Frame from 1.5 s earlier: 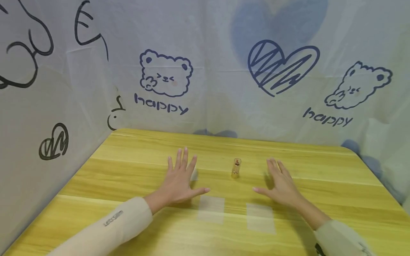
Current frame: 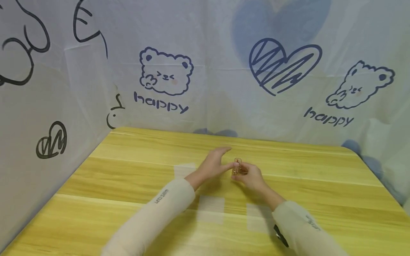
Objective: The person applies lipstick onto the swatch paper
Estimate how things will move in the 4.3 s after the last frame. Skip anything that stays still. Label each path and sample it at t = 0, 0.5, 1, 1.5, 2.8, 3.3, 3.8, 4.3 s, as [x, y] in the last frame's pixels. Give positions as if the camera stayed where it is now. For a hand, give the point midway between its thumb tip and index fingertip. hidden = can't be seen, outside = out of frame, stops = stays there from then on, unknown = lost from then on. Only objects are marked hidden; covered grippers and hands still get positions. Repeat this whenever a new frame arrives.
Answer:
gold lipstick tube with red tip: [236, 170] [236, 170] [236, 171] [235, 171] [232, 176] [233, 184] [230, 188] [229, 187]
clear lipstick cap: [238, 164] [238, 164] [237, 164] [235, 163] [226, 172] [224, 182] [221, 186] [220, 186]
left hand: [232, 153] [235, 157] [237, 160] [235, 158] [222, 168] [220, 179] [217, 185] [220, 185]
right hand: [231, 168] [230, 170] [231, 172] [231, 170] [232, 177] [231, 184] [229, 187] [228, 187]

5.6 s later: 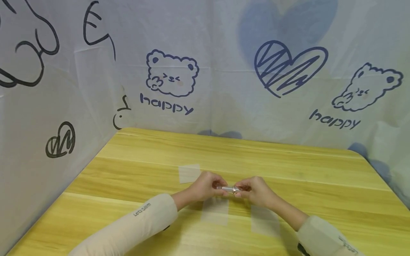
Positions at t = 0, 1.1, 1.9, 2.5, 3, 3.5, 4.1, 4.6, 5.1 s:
gold lipstick tube with red tip: [233, 189] [235, 188] [239, 185] [244, 181] [248, 177] [249, 178] [251, 182] [251, 184] [250, 185]
clear lipstick cap: [224, 188] [224, 186] [226, 182] [228, 176] [230, 173] [229, 169] stops
left hand: [225, 188] [225, 186] [226, 181] [226, 175] [227, 173] [227, 169] [227, 169] [226, 168] [222, 162]
right hand: [232, 189] [234, 187] [238, 185] [242, 183] [247, 179] [248, 182] [248, 185] [247, 187] [245, 188]

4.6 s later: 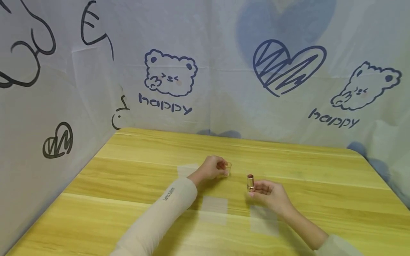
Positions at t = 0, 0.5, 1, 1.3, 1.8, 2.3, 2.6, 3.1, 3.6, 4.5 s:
gold lipstick tube with red tip: [250, 184] [249, 185] [247, 187] [243, 190] [238, 189] [232, 191] [230, 190] stops
left hand: [225, 167] [221, 162] [219, 163] [222, 168] [230, 180] [230, 184] stops
right hand: [246, 187] [244, 187] [242, 188] [239, 191] [233, 191] [227, 192] [225, 191] stops

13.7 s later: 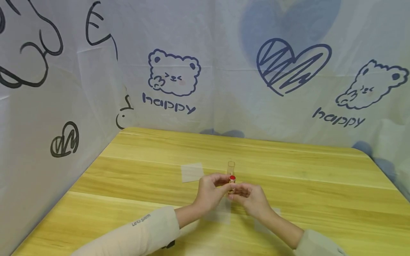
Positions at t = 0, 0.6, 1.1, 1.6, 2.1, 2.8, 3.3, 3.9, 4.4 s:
gold lipstick tube with red tip: [232, 186] [231, 186] [231, 185] [231, 182] [227, 180] [226, 170] [220, 159] [209, 154] [203, 158]
left hand: [231, 179] [230, 179] [230, 178] [229, 175] [224, 173] [207, 167] [192, 163] unknown
right hand: [226, 190] [225, 189] [226, 189] [226, 186] [226, 183] [225, 173] [220, 160] [211, 151] [202, 155]

